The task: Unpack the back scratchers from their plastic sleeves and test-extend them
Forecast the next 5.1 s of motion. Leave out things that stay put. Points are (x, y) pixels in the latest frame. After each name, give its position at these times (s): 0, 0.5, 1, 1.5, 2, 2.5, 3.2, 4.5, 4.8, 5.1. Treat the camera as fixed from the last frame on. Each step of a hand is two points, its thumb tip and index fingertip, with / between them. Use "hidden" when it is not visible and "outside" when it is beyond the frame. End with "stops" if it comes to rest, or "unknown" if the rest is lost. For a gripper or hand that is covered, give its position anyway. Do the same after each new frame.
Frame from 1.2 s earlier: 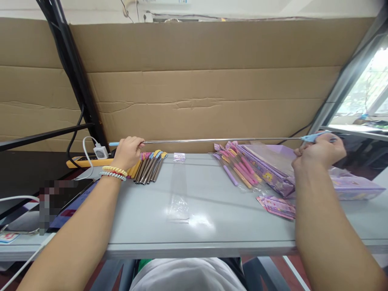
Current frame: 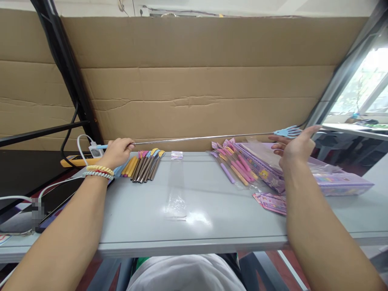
blue-claw telescopic back scratcher: (206, 138) (188, 147) (186, 159) (204, 153) (217, 167) (221, 171) (224, 172) (267, 156) (244, 158) (246, 159)
light blue handle grip: (102, 147) (130, 158) (143, 168) (166, 170) (191, 171) (189, 172) (185, 170) (149, 142) (151, 147) (133, 151)
left hand: (132, 145)/(135, 147) (165, 152)/(165, 154) (179, 162)/(178, 163) (189, 161)/(184, 169) (203, 175)/(193, 179) (201, 175)/(192, 180) (202, 177)/(182, 176) (151, 144)/(151, 150) (153, 151)/(155, 149) (137, 153)/(136, 153)
right hand: (326, 123)/(289, 133) (224, 137)/(219, 151) (199, 157)/(201, 165) (208, 148)/(210, 159) (192, 166)/(206, 178) (193, 167)/(208, 176) (193, 169)/(210, 179) (227, 154)/(234, 164) (214, 166)/(219, 171) (215, 165)/(221, 170)

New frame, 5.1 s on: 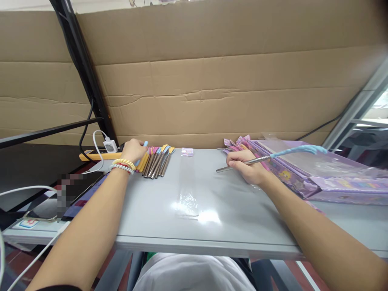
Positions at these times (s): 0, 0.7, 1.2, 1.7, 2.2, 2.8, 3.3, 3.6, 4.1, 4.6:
blue-claw telescopic back scratcher: (267, 158) (265, 158) (262, 159) (261, 161) (261, 162) (260, 162) (261, 158) (252, 160) (242, 159) (228, 152)
light blue handle grip: (144, 146) (141, 155) (138, 161) stops
left hand: (148, 149)/(147, 148) (144, 155)/(140, 155) (124, 166)/(131, 161) (126, 173)/(136, 157) (130, 164)/(138, 154) (142, 158)/(140, 159) (147, 149)/(142, 150) (205, 169)/(203, 166) (213, 181)/(214, 185) (213, 175)/(209, 182)
right hand: (230, 163)/(236, 169) (227, 164)/(233, 170) (224, 163)/(233, 170) (221, 162)/(232, 170) (220, 162)/(232, 170) (220, 162)/(230, 171) (221, 159)/(235, 169) (215, 166)/(221, 173) (212, 180)/(213, 173) (212, 164)/(209, 166)

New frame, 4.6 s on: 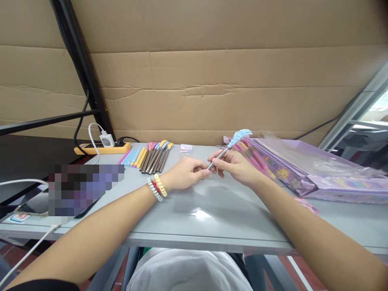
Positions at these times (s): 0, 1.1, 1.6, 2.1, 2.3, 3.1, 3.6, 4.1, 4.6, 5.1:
blue-claw telescopic back scratcher: (227, 149) (148, 158) hidden hidden hidden hidden hidden hidden hidden hidden
empty clear plastic sleeve: (186, 196) (186, 196) (186, 196) (186, 214) (187, 215) (229, 225) (223, 224) (217, 224) (205, 224) (213, 225)
pink-purple label card: (186, 149) (186, 149) (186, 149) (204, 162) (204, 162) (203, 168) (204, 165) (205, 167) (210, 169) (206, 168)
left hand: (212, 172)/(207, 179) (154, 157)/(150, 155) (181, 161)/(178, 157) (199, 186)/(203, 180) (201, 197)/(207, 184) (201, 172)/(203, 156) (197, 167)/(204, 160) (203, 172)/(206, 162) (202, 170)/(206, 170) (200, 170)/(208, 159)
right hand: (211, 161)/(208, 163) (211, 171)/(214, 172) (212, 174)/(214, 173) (212, 173)/(212, 170) (212, 173)/(210, 163) (213, 167)/(204, 169) (210, 169)/(201, 162) (210, 163)/(207, 168) (212, 158)/(219, 174) (214, 164)/(219, 163)

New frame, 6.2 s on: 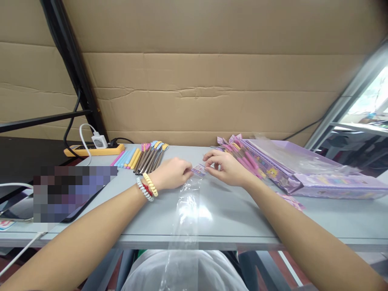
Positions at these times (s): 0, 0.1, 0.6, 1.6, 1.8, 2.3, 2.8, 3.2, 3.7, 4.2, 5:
empty clear plastic sleeve: (185, 222) (181, 223) (169, 219) (169, 215) (170, 216) (170, 215) (173, 217) (183, 214) (173, 147) (225, 128) (266, 147)
pink-purple label card: (199, 170) (199, 169) (217, 147) (275, 196) (274, 196) (284, 199) stops
left hand: (192, 172)/(186, 179) (192, 172)/(186, 179) (177, 166)/(176, 170) (180, 166)/(180, 169) (181, 165)/(181, 170) (191, 171)/(190, 175) (193, 166)/(191, 173) (193, 164)/(193, 165) (156, 136)/(153, 133) (182, 146)/(171, 136) (187, 164)/(186, 158)
right hand: (206, 168)/(207, 173) (206, 168)/(207, 172) (225, 148)/(226, 152) (282, 192)/(291, 195) (290, 190)/(286, 196) (195, 173)/(196, 175) (195, 174)/(196, 175) (197, 164)/(198, 159) (193, 189)/(192, 148) (232, 150)/(227, 134) unknown

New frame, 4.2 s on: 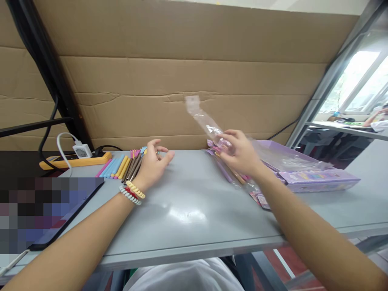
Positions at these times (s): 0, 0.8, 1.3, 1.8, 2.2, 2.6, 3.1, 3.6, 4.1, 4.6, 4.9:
empty clear plastic sleeve: (213, 132) (253, 147) (268, 153) stops
purple back scratcher in clear sleeve: (221, 167) (221, 167) (221, 167) (221, 167) (215, 160) (211, 160) (188, 169) (178, 191) (163, 225) (162, 201) (161, 197)
pink-purple label card: hidden hidden hidden hidden (208, 152) (202, 151) (160, 145) (165, 155) (188, 179) (195, 161) (194, 162)
left hand: (173, 152)/(161, 141) (179, 170)/(178, 163) (179, 171)/(180, 165) (179, 172)/(179, 169) (179, 173)/(179, 171) (180, 175)/(179, 172) (179, 157)/(176, 169) (179, 163)/(177, 170) (190, 195)/(181, 201) (187, 181)/(179, 184) (184, 178)/(182, 175)

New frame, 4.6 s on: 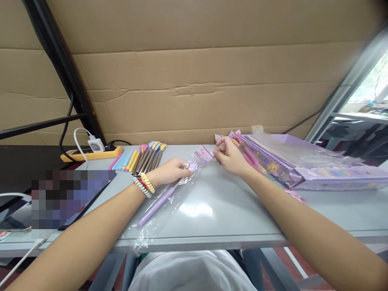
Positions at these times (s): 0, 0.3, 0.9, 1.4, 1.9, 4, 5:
purple back scratcher in clear sleeve: (170, 192) (168, 189) (166, 189) (166, 189) (162, 187) (161, 188) (167, 189)
pink-purple label card: (203, 155) (201, 156) (202, 157) (205, 159) (215, 147) (290, 197) (290, 197)
left hand: (195, 175)/(187, 178) (192, 172)/(189, 169) (188, 172)/(191, 168) (189, 174)/(192, 169) (182, 169)/(184, 166) (184, 171)/(184, 168) (189, 175)/(191, 172)
right hand: (214, 153)/(216, 147) (217, 156)/(210, 160) (209, 158)/(208, 158) (211, 157)/(212, 162) (220, 147)/(223, 152) unknown

